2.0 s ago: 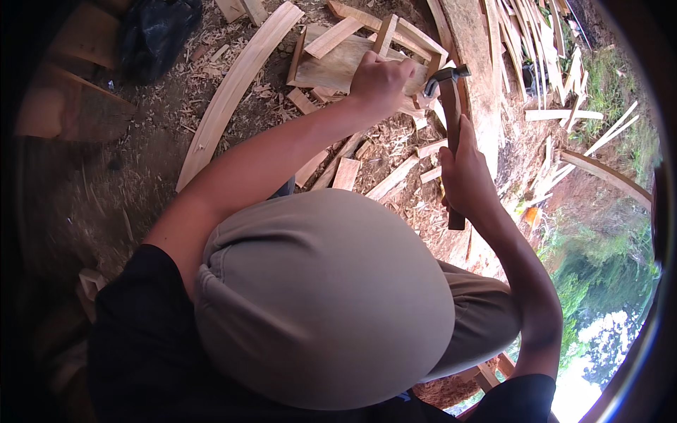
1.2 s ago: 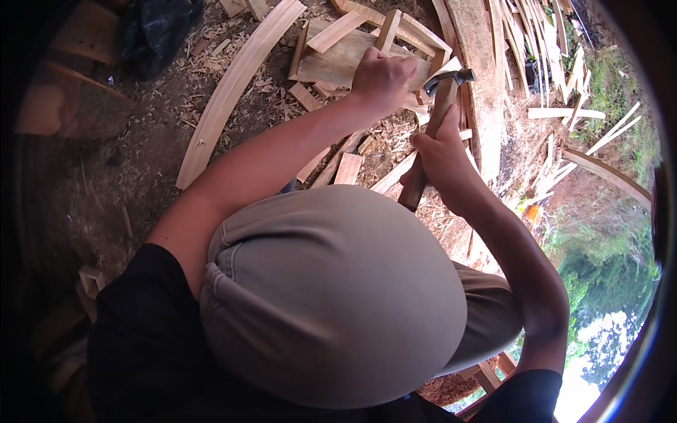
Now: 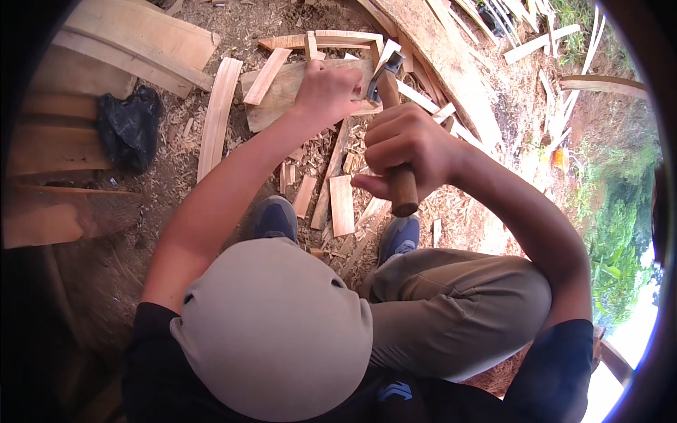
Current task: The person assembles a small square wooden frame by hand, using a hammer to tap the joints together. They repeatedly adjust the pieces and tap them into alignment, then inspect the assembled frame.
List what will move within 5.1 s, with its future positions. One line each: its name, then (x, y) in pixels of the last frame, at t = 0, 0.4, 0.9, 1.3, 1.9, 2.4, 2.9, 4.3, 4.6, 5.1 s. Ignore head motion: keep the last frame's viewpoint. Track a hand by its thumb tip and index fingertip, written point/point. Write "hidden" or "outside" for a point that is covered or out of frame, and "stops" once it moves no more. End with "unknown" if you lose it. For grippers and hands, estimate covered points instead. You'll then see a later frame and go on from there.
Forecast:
claw hammer with wooden handle: (394, 116) (395, 122) (413, 124) (426, 226) (409, 217) (434, 196) (449, 214) (439, 226) stops
small square wooden frame: (345, 61) (343, 67) (346, 71) (356, 154) (345, 171) (364, 174) (382, 193) (389, 199) stops
short flat wooden slat: (388, 53) (388, 59) (394, 59) (394, 120) (374, 146) (375, 142) (388, 163) (402, 172) stops
left hand: (361, 99)/(354, 87) (364, 113)/(352, 90) (369, 114)/(357, 98) (373, 199)/(361, 187) (375, 215)/(366, 201) (338, 177)/(337, 152) (357, 204)/(357, 170) (366, 213)/(369, 180) stops
right hand: (361, 179)/(398, 168) (354, 201)/(396, 192) (381, 194)/(406, 189) (447, 324)/(454, 303) (433, 285)/(438, 272) (469, 233)/(465, 227) (476, 252)/(480, 227) (448, 251)/(455, 254) (450, 248)/(456, 260) (452, 240)/(458, 260)

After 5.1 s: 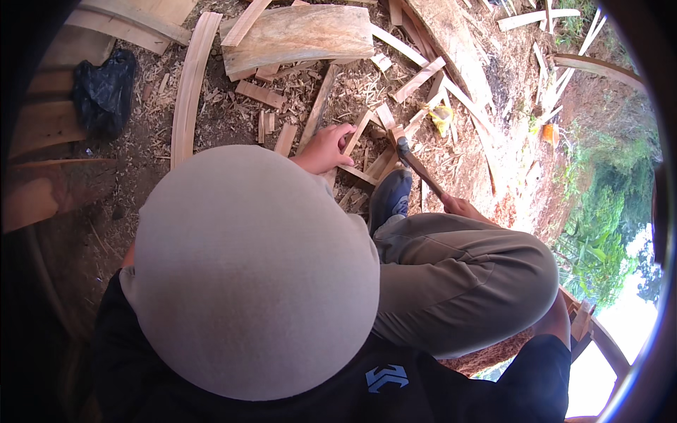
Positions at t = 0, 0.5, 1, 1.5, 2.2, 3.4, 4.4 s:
claw hammer with wooden handle: (425, 176) (425, 174) (427, 173) (429, 168) (432, 165) (436, 157) (429, 178)
small square wooden frame: (370, 148) (370, 146) (372, 146) (371, 146) (369, 146) (372, 148) (365, 134)
left hand: (353, 165)/(354, 131) (351, 162)/(355, 129) (352, 163)/(357, 130) (352, 161)/(355, 129) (350, 160)/(355, 128) (350, 163)/(352, 132) (340, 118)/(349, 101)
right hand: (442, 193)/(448, 216) (442, 191)/(449, 215) (443, 187)/(455, 214) (448, 198)/(457, 199) (449, 174)/(474, 198) (449, 155)/(480, 176) (440, 202)/(444, 212)

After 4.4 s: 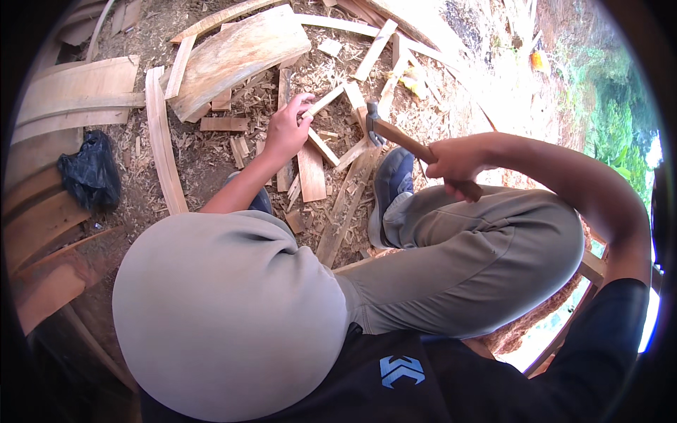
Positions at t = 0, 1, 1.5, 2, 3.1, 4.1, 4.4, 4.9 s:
claw hammer with wooden handle: (415, 148) (391, 155) (393, 156) (410, 148) (401, 160) (358, 167) (399, 161) (385, 170)
small square wooden frame: (338, 125) (345, 137) (351, 134) (352, 130) (351, 130) (341, 126) stops
short flat wooden slat: (359, 105) (372, 126) (379, 131) (378, 129) (379, 131) hidden hidden hidden
left hand: (309, 117)/(311, 98) (323, 141)/(305, 125) (331, 139)/(319, 124) (328, 133)/(320, 123) (329, 135)/(318, 122) (375, 184)/(384, 159) (388, 174)/(389, 156) (381, 174)/(384, 167)
right hand: (433, 170)/(442, 179) (436, 158)/(434, 153) (437, 161)/(430, 155) (434, 151)/(457, 149) (433, 164)/(446, 172) (391, 170)/(378, 164) (396, 173)/(388, 163) (363, 191)/(380, 186)

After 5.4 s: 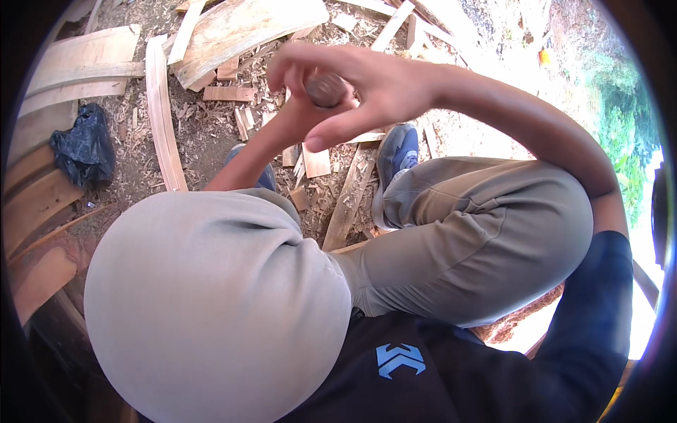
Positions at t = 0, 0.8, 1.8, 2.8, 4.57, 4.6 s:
claw hammer with wooden handle: (325, 90) (239, 93) (302, 85) (278, 81) (297, 72) (312, 76)
short flat wooden slat: hidden (364, 123) (336, 57) (301, 71) hidden hidden
left hand: (352, 105)/(337, 112) (272, 79)/(257, 109) (334, 81)/(325, 72) (310, 70)/(301, 77) (328, 71)/(314, 72) (338, 78)/(323, 72)
right hand: (312, 134)/(293, 93) (382, 118)/(374, 113) (341, 62)/(334, 73) (335, 57)/(335, 47) (342, 41)/(320, 0) (348, 49)/outside

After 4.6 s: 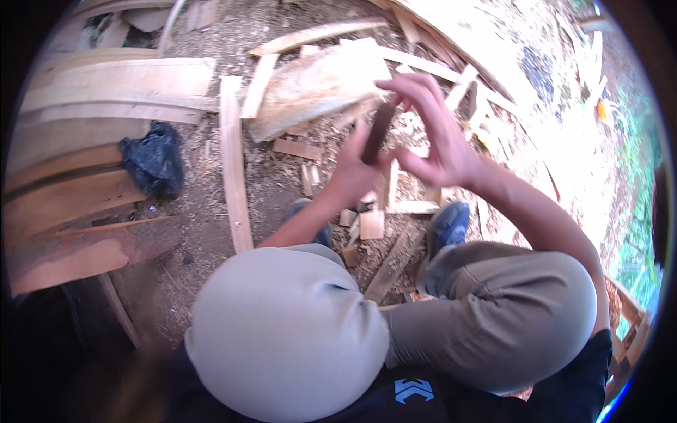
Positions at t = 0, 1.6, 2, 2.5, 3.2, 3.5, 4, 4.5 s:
claw hammer with wooden handle: (373, 145) (393, 220) (393, 220) (409, 206) (435, 185) (460, 78) (434, 86) (410, 114)
short flat wooden slat: hidden (375, 148) (382, 157) (356, 126) (314, 81) (317, 75) (318, 76) (310, 72)
left hand: (397, 152)/(384, 141) (361, 160)/(356, 150) (374, 165)/(365, 154) (410, 181)/(405, 170) (289, 90)/(282, 86) (292, 81)/(291, 72) (309, 98)/(293, 73) (294, 87)/(286, 71)
right hand: (404, 139)/(384, 85) (435, 214)/(435, 207) (431, 210)/(426, 204) (439, 203)/(438, 194) (485, 189)/(479, 181) (497, 139)/(495, 134) (456, 133)/(458, 136) (441, 157)/(449, 159)

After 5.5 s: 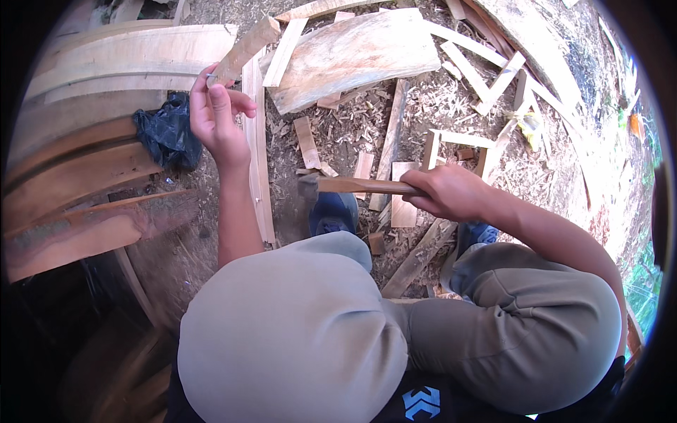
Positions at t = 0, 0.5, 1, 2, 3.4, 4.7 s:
claw hammer with wooden handle: (370, 186) (425, 132) (474, 115) (468, 138) (419, 58) (445, 60)
short flat wooden slat: (244, 51) (257, 61) (308, 56) (334, 56) (354, 47) (356, 34)
left hand: (215, 84)/(218, 67) (241, 87)/(232, 71) (292, 79)/(281, 57) (324, 76)/(313, 53) (360, 63)/(335, 47) (349, 58)/(329, 40)
right hand: (411, 198)/(412, 188) (453, 160)/(456, 156) (507, 145)/(510, 143) (506, 163)/(510, 161) (458, 104)/(459, 93) (473, 103)/(464, 113)

